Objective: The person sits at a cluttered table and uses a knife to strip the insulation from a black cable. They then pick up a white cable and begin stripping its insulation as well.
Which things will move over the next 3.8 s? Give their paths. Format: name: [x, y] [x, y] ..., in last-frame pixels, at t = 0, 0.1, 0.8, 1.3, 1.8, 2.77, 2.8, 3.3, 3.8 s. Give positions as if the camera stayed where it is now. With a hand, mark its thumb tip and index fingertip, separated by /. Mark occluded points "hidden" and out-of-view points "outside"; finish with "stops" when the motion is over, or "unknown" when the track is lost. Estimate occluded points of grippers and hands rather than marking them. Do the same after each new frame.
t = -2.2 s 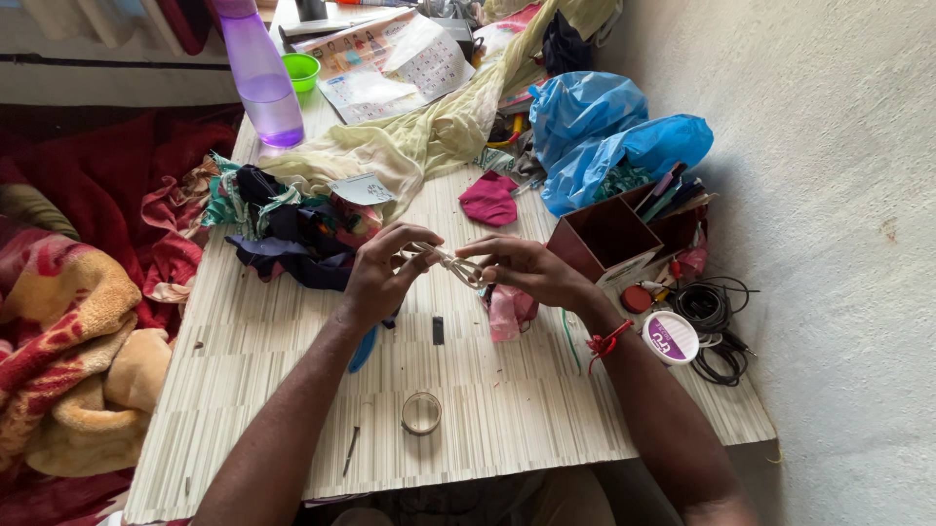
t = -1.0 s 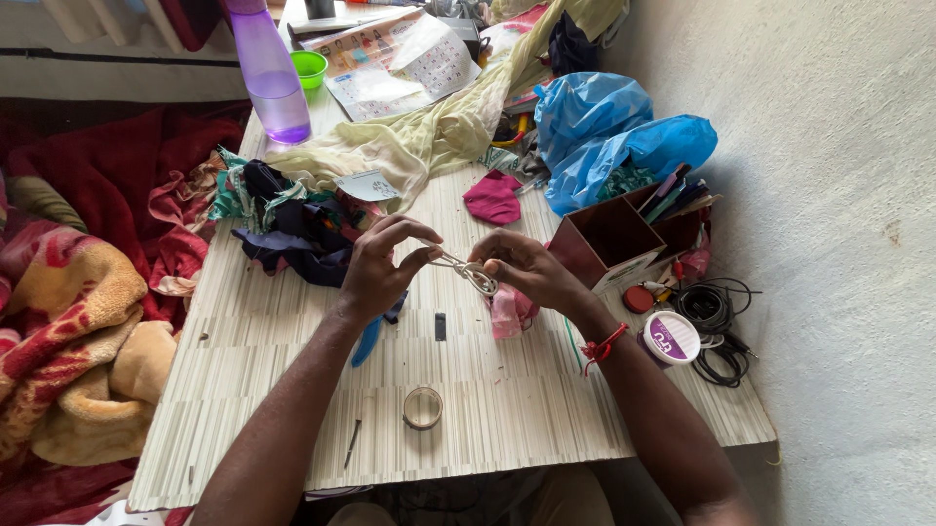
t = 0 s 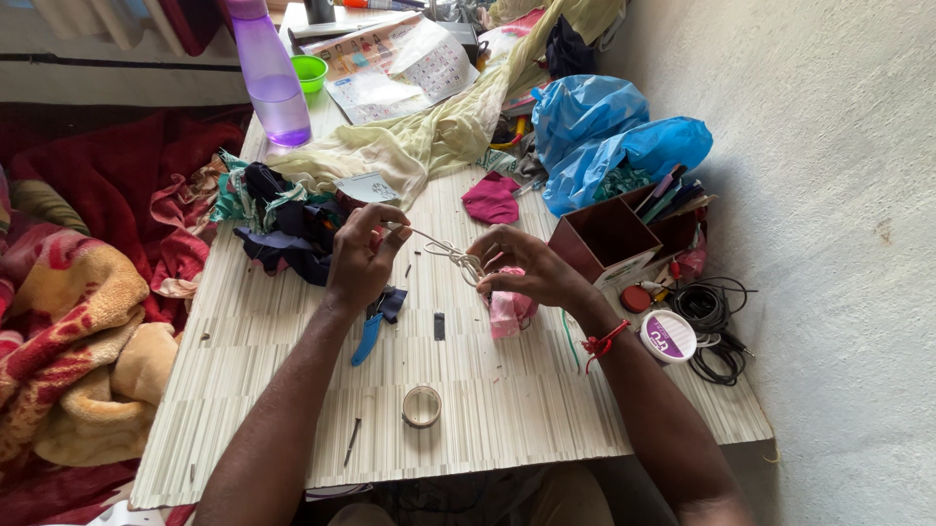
white cable: [459, 259] [459, 258] [449, 253] [471, 238] [447, 228] [445, 230] [444, 230] [442, 239] [449, 244]
light pink patterned cloth scrap: [510, 308] [510, 308] [510, 308] [510, 308] [503, 313] [497, 205] [496, 203] [504, 203] [504, 203]
left hand: [409, 230]/[402, 222] [408, 228]/[402, 221] [391, 212]/[390, 216] [411, 225]/[363, 190] [424, 236]/[430, 239] [433, 241]/[424, 231] [434, 242]/[424, 231] [446, 259]/[431, 229] [438, 255]/[433, 238]
right hand: [481, 289]/[472, 253] [481, 289]/[473, 254] [465, 269]/[484, 205] [475, 251]/[465, 232] [469, 308]/[473, 231] [501, 232]/[494, 209] [502, 227]/[496, 205] [465, 252]/[459, 229] [472, 250]/[473, 237]

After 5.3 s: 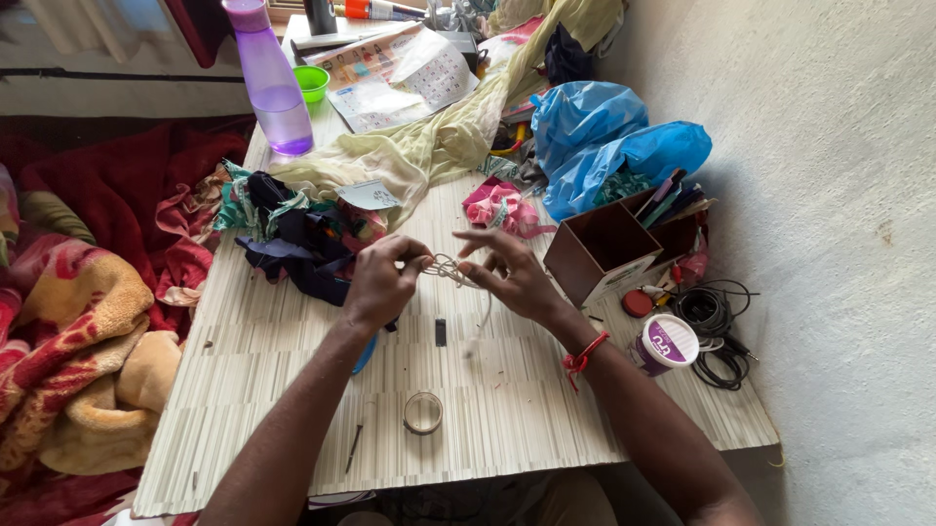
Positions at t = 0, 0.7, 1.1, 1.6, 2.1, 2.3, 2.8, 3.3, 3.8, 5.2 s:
white cable: [448, 269] [459, 267] [461, 268] [461, 274] [452, 265] [454, 265] [456, 265] [461, 267] [461, 271] [470, 258]
left hand: [429, 258]/[428, 258] [399, 226]/[402, 228] [430, 245]/[426, 242] [437, 253]/[433, 229] [431, 244]/[424, 240] [431, 242]/[422, 239] [426, 244]/[417, 245] [444, 264]/[442, 262] [441, 259]/[442, 258] [359, 211]/[363, 213]
right hand: [462, 269]/[457, 235] [470, 260]/[456, 248] [469, 262]/[459, 249] [471, 269]/[459, 255] [466, 263]/[455, 247] [466, 263]/[455, 246] [452, 301]/[450, 247] [456, 297]/[459, 250] [460, 292]/[453, 253] [485, 249]/[480, 237]

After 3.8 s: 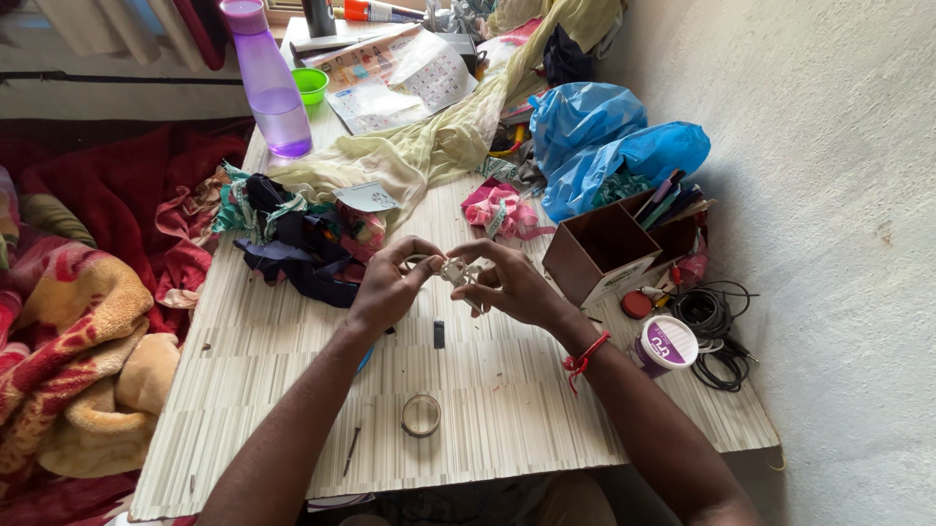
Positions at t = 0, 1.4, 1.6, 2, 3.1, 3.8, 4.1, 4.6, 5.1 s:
white cable: [459, 273] [469, 261] [489, 227] [490, 222] [474, 253] [455, 275] [449, 268] [446, 268] [445, 255]
left hand: [439, 261]/[440, 260] [357, 214]/[361, 216] [300, 201]/[301, 197] [349, 204]/[364, 224] [422, 273]/[444, 250] [444, 266]/[439, 261] [438, 260]/[433, 257] [433, 257]/[431, 261] [429, 253]/[425, 259]
right hand: [458, 295]/[451, 256] [483, 252]/[478, 239] [509, 225]/[502, 214] [502, 234]/[497, 203] [488, 248]/[484, 224] [466, 274]/[459, 264] [469, 266]/[467, 264] [466, 269]/[464, 261] [498, 233]/[502, 240]

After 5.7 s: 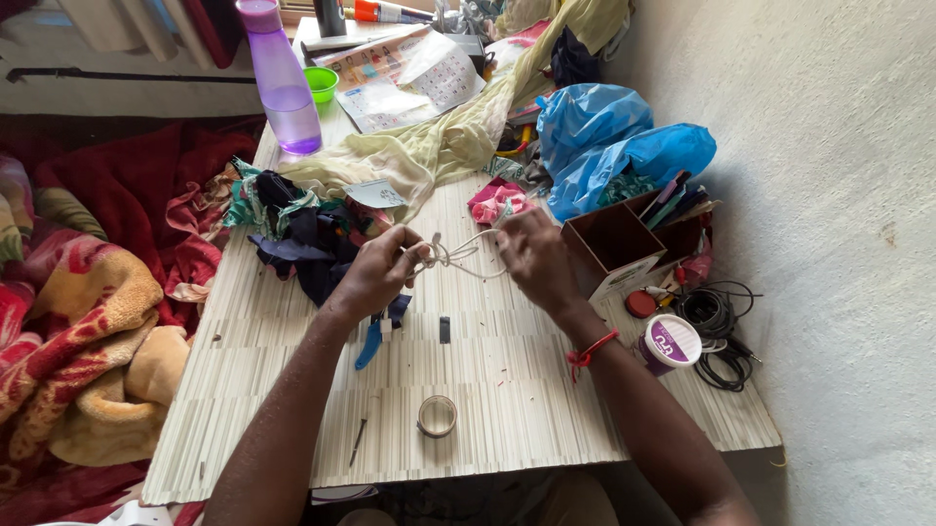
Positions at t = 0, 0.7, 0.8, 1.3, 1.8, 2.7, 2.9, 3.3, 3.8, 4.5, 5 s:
left hand: [427, 247]/[423, 253] [427, 252]/[429, 261] [419, 246]/[423, 255] [430, 259]/[428, 269] [440, 268]/[442, 281] [438, 254]/[440, 243] [438, 253]/[439, 244] [446, 263]/[445, 246] [442, 251]/[443, 249] [440, 247]/[441, 246] [436, 251]/[431, 241]
right hand: [497, 233]/[501, 233] [480, 254]/[485, 252] [501, 235]/[509, 236] [472, 261]/[461, 240] [487, 252]/[472, 233] [482, 256]/[471, 224] [481, 239]/[479, 226] [465, 256]/[465, 249] [465, 256]/[464, 253] [458, 263]/[469, 248] [490, 232]/[487, 216]

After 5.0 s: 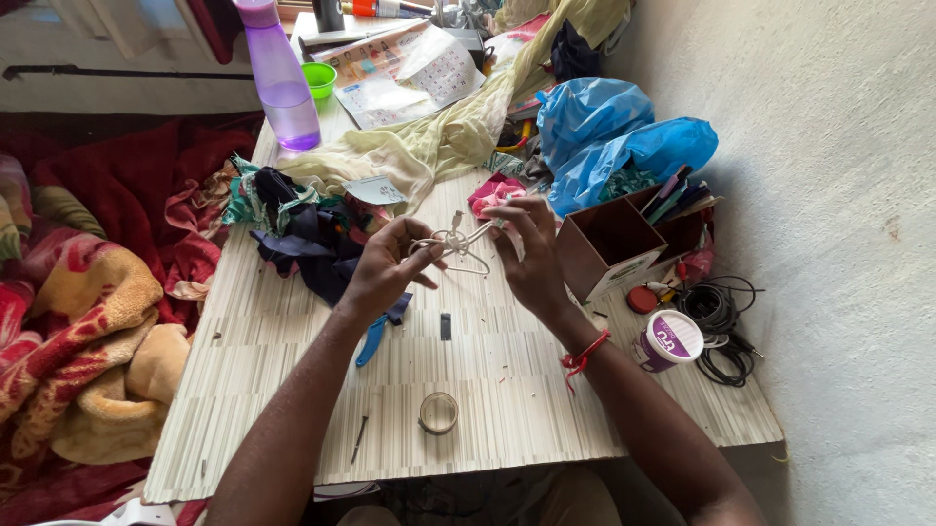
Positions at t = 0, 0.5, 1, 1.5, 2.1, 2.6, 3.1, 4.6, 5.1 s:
white cable: [456, 245] [450, 259] [455, 265] [457, 272] [455, 282] [446, 276] [442, 251] [435, 237] [442, 247]
left hand: [437, 249]/[432, 239] [436, 251]/[433, 242] [446, 256]/[449, 248] [447, 266]/[454, 259] [453, 277]/[453, 274] [431, 267]/[434, 261] [426, 246]/[434, 240] [426, 240]/[418, 220] [436, 245]/[435, 233]
right hand: [491, 231]/[488, 214] [473, 264]/[469, 263] [470, 258]/[471, 253] [478, 256]/[466, 257] [471, 265]/[469, 262] [516, 213]/[513, 210] [489, 234]/[484, 212] [461, 269]/[471, 264] [450, 273]/[457, 255]

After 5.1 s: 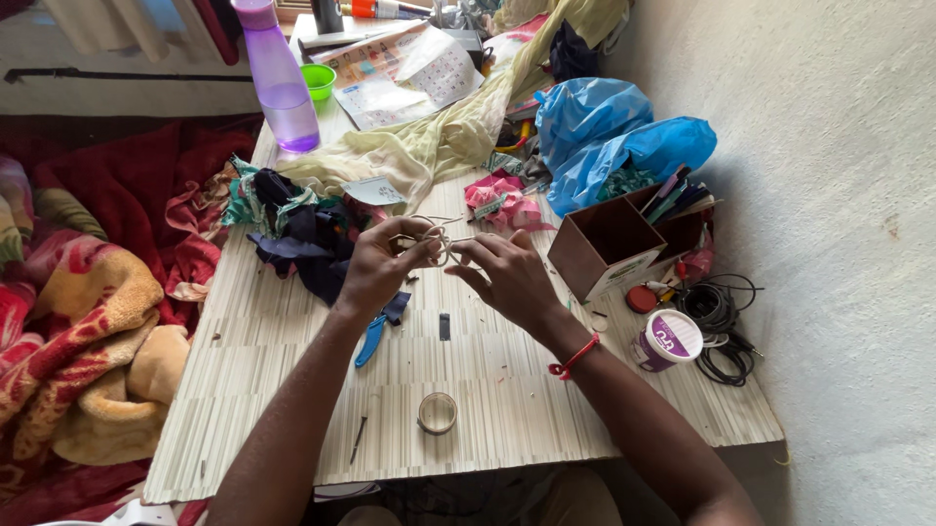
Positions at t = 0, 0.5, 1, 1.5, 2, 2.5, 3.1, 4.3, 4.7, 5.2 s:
white cable: [440, 245] [385, 224] [434, 240] [389, 219] [406, 220] [421, 234] [436, 224] [446, 244] stops
left hand: [434, 244]/[434, 232] [361, 199]/[362, 197] [427, 229]/[426, 218] [371, 202]/[369, 199] [384, 207]/[376, 211] [406, 216]/[400, 219] [414, 222]/[404, 220] [439, 241]/[434, 225] [437, 248]/[440, 236] [436, 248]/[439, 232]
right hand: [449, 272]/[455, 254] [464, 275]/[457, 269] [442, 262]/[449, 247] [463, 256]/[467, 252] [467, 266]/[471, 240] [458, 259]/[463, 254] [461, 260]/[467, 240] [461, 246]/[463, 241] [477, 242]/[471, 234] [472, 248]/[465, 235]

